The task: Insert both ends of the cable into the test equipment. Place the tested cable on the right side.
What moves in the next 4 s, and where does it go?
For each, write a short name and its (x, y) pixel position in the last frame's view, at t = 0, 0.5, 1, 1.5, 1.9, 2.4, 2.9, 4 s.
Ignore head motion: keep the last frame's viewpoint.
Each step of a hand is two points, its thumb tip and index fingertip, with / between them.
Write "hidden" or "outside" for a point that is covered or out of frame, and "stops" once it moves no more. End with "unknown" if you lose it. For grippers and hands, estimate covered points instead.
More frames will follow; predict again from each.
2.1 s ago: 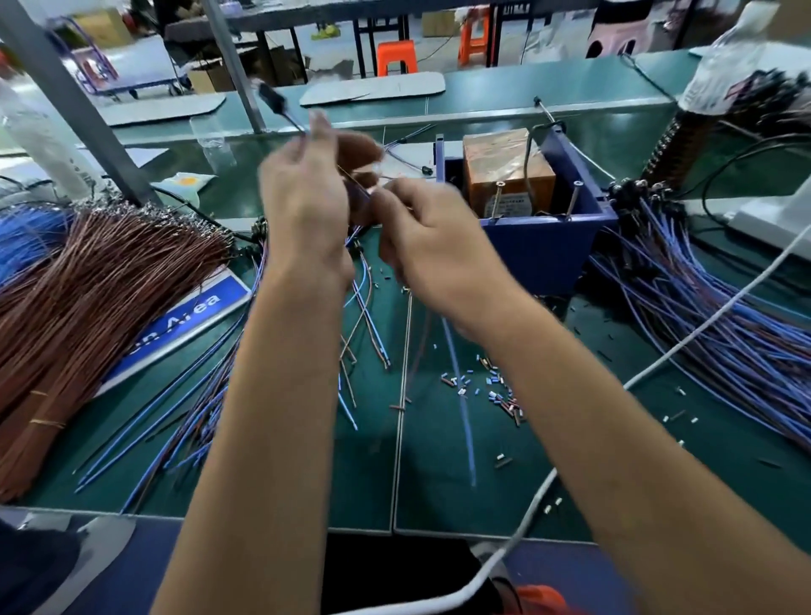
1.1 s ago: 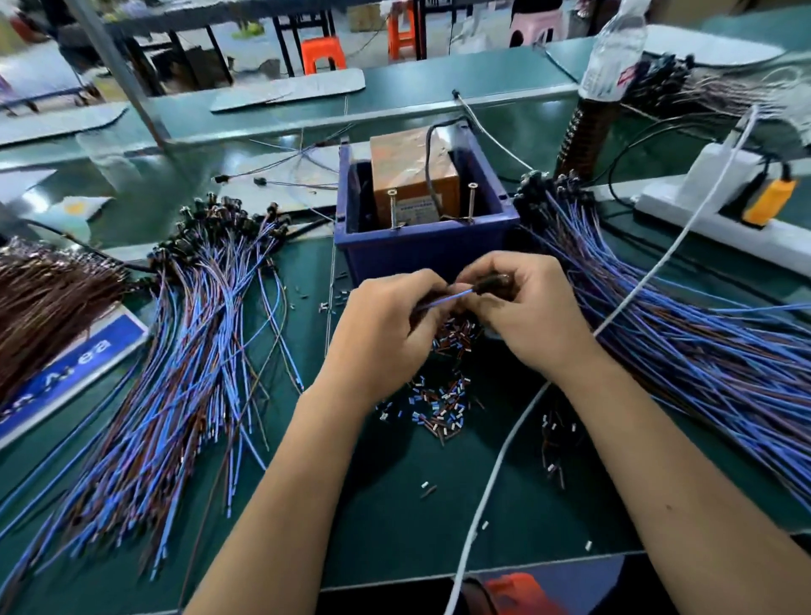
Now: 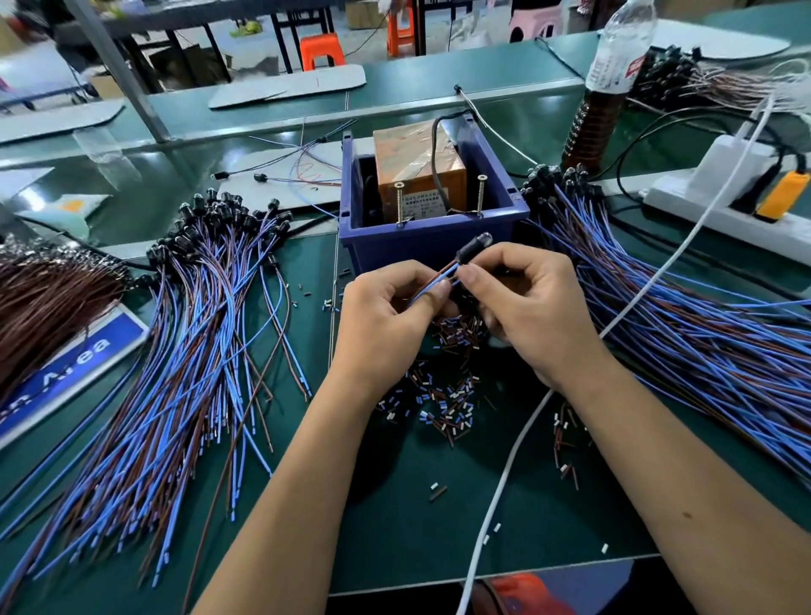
blue and brown cable with bulb socket: (438, 278) (402, 247) (417, 328) (433, 334) (435, 338) (432, 340) (525, 355) (701, 244)
left hand: (442, 285)/(452, 298) (414, 258)/(420, 271) (384, 240)/(400, 248) (378, 230)/(382, 227) (384, 233)/(390, 228) (383, 236)/(393, 233) (511, 221)/(524, 238) (644, 197)/(673, 190)
right hand: (461, 269)/(463, 279) (428, 296)/(429, 279) (472, 244)/(474, 247) (506, 222)/(497, 207) (499, 219)/(495, 200) (501, 220)/(494, 200) (610, 247)/(600, 232) (700, 251)/(730, 197)

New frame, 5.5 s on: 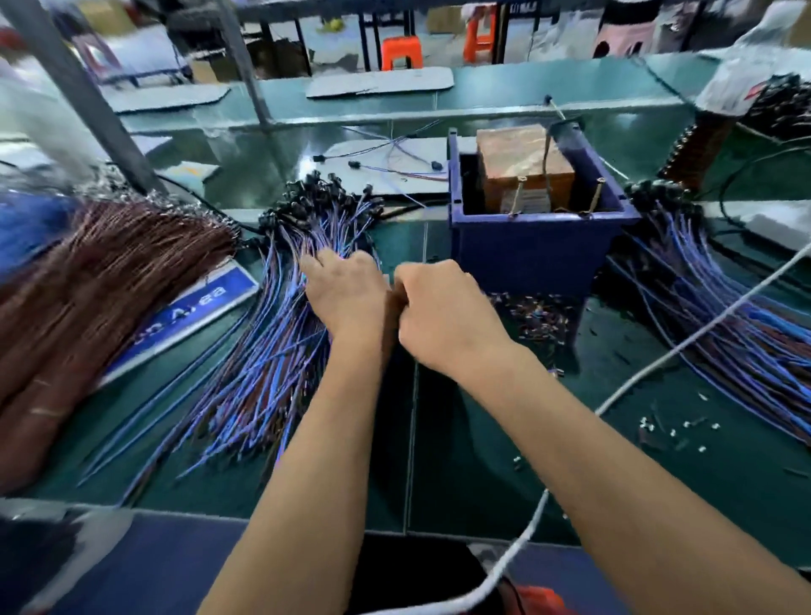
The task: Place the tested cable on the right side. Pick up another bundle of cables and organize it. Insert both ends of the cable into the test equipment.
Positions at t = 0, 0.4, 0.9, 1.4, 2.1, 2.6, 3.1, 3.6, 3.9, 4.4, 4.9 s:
blue and brown cable with bulb socket: hidden (379, 253) (370, 207) (504, 272) (543, 265) (521, 265) (523, 256) (500, 239) (521, 255) (508, 305) (512, 309)
left hand: (359, 269)/(348, 269) (330, 203)/(335, 216) (269, 110)/(305, 114) (470, 177)/(459, 220) (547, 266)/(546, 263) (526, 278)/(531, 285) (535, 279)/(532, 288) (519, 259)/(520, 272) (534, 267)/(535, 274) (474, 223)/(474, 226) (469, 221)/(474, 219)
right hand: (418, 313)/(405, 307) (386, 255)/(386, 248) (400, 226)/(389, 250) (551, 262)/(544, 274) (552, 274)/(541, 273) (551, 268)/(549, 275) (561, 261)/(557, 276) (543, 267)/(542, 259) (541, 263)/(541, 259) (595, 231)/(588, 240) (620, 228)/(612, 217)

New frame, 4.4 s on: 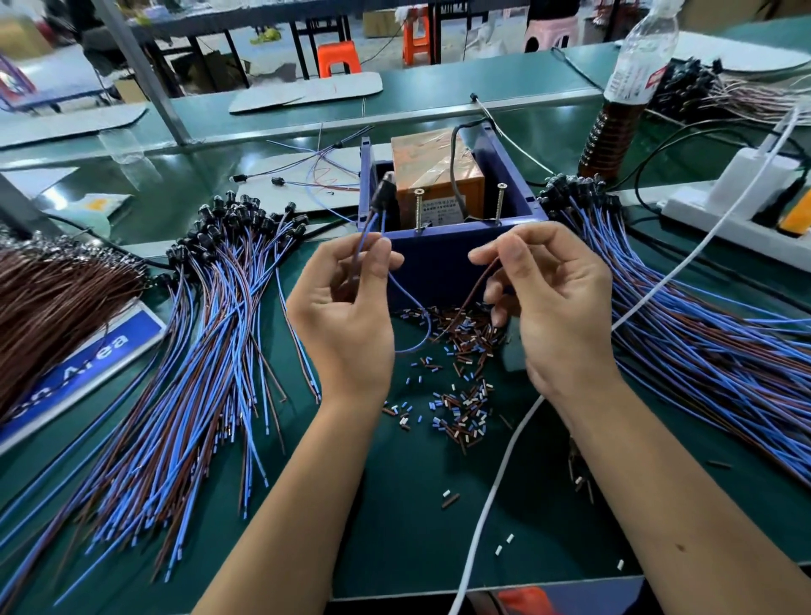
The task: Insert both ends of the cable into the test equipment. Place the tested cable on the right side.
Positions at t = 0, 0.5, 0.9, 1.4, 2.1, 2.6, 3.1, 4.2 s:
blue and brown cable with bulb socket: (423, 327) (433, 328) (442, 332) (449, 340) (459, 332) (794, 275) (774, 243) hidden
left hand: (377, 243)/(378, 246) (376, 240)/(380, 238) (379, 242)/(378, 235) (397, 237)/(404, 234) (403, 222)/(409, 222) (782, 240)/(807, 248) (724, 200)/(761, 195) (326, 250)/(325, 284)
right hand: (502, 240)/(496, 250) (530, 233)/(522, 221) (525, 222)/(516, 207) (523, 229)/(514, 212) (561, 247)/(598, 204) outside outside (369, 353)/(383, 363)

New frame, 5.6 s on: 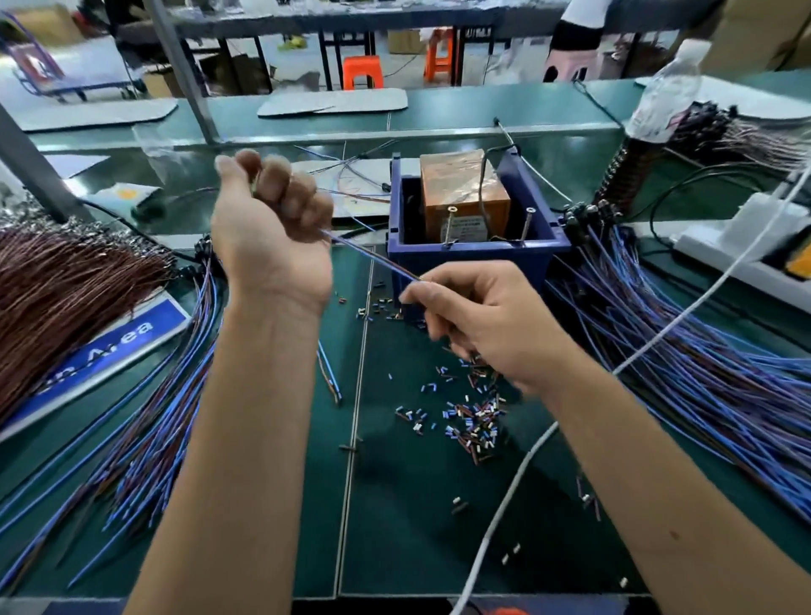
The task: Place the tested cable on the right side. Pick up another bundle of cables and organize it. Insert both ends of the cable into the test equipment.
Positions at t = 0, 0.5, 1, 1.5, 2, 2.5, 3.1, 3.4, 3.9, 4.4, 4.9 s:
blue and brown cable with bulb socket: (355, 249) (471, 324) (485, 326) (480, 328) (447, 278) (463, 314) (458, 345) (456, 348) (455, 351) (615, 362) outside
left hand: (234, 160)/(258, 168) (466, 260)/(476, 280) (488, 298)/(488, 310) (480, 315)/(483, 322) (455, 281)/(465, 301) (438, 258)/(445, 273) (421, 257)/(429, 255) (418, 257)/(427, 254) (416, 259)/(427, 256) (612, 272)/(625, 286) outside
right hand: (418, 288)/(410, 306) (508, 315)/(505, 321) (507, 303)/(508, 312) (504, 311)/(503, 322) (496, 302)/(492, 289) (538, 261)/(535, 271) (557, 244)/(550, 229) (551, 251)/(543, 229) (551, 253)/(544, 230) (683, 285)/(680, 273) outside

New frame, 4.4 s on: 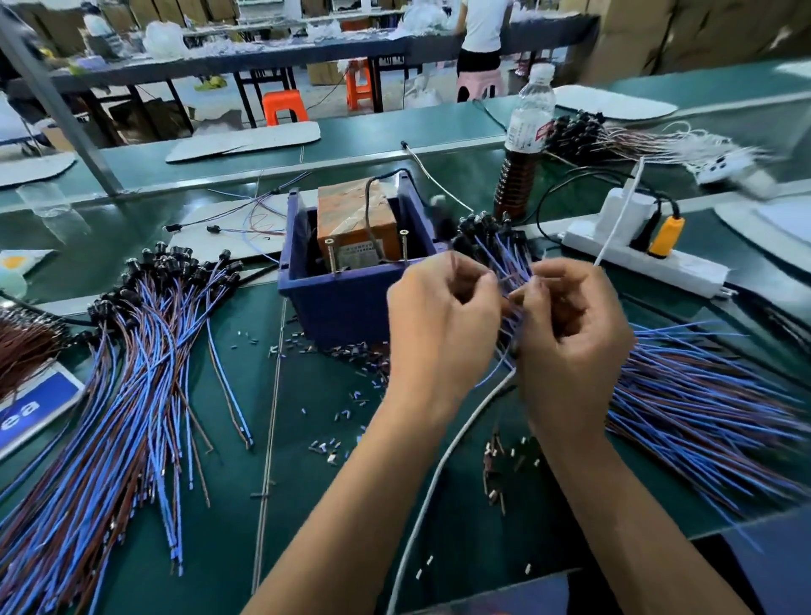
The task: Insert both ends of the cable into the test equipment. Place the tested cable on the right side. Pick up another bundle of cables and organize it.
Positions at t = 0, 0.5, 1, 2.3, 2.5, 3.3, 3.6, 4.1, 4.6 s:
blue and brown cable with bulb socket: (497, 361) (711, 297) (614, 254) hidden hidden hidden hidden hidden hidden
blue and brown cable with bulb socket: hidden hidden hidden (228, 322) (177, 280) (171, 318) (172, 303) (246, 331) (372, 355)
left hand: (482, 280)/(493, 291) (694, 303)/(711, 292) (542, 205)/(576, 213) (198, 339)/(186, 334) (148, 283)/(148, 291) (104, 264)/(80, 252) (86, 272)/(57, 253) (42, 261)/(90, 296) (393, 322)/(392, 313)
right hand: (539, 283)/(534, 273) outside (692, 279)/(681, 294) (247, 407)/(250, 379) (225, 418)/(242, 387) (190, 349)/(191, 343) (212, 306)/(210, 325) (405, 318)/(407, 327) (390, 313)/(393, 320)

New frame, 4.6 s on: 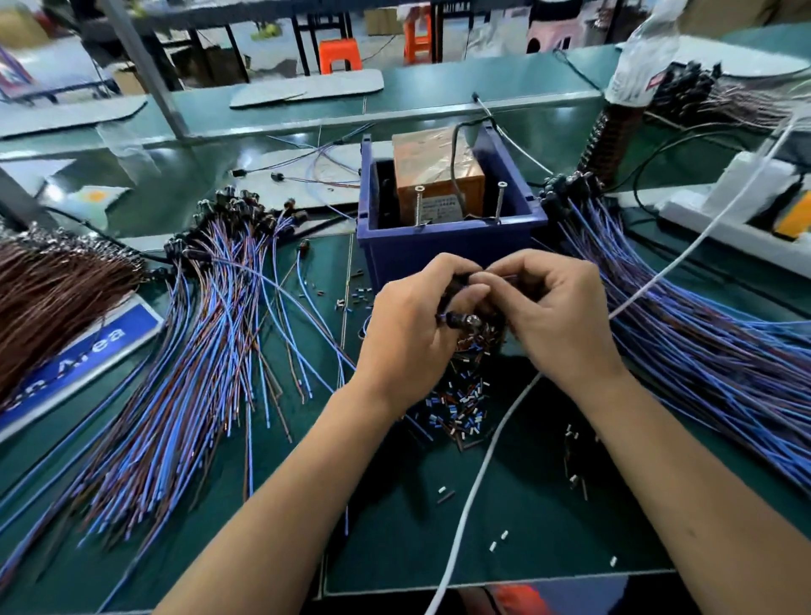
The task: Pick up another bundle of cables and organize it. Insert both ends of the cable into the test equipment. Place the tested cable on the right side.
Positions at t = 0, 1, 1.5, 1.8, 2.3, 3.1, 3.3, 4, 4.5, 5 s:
blue and brown cable with bulb socket: (450, 317) (434, 300) (433, 295) (433, 312) (435, 316) (436, 315) (433, 314) outside (747, 252) hidden
left hand: (478, 284)/(475, 274) (454, 274)/(451, 288) (412, 235)/(411, 248) (405, 235)/(405, 237) (404, 242)/(407, 246) (399, 235)/(404, 239) (387, 234)/(393, 240) outside (667, 181)/(710, 181) (548, 241)/(573, 257)
right hand: (474, 274)/(476, 282) (473, 276)/(477, 271) (531, 234)/(521, 251) (542, 229)/(534, 229) (533, 234)/(525, 209) (533, 237)/(524, 212) (548, 237)/(547, 206) outside outside (740, 287)/(739, 283)

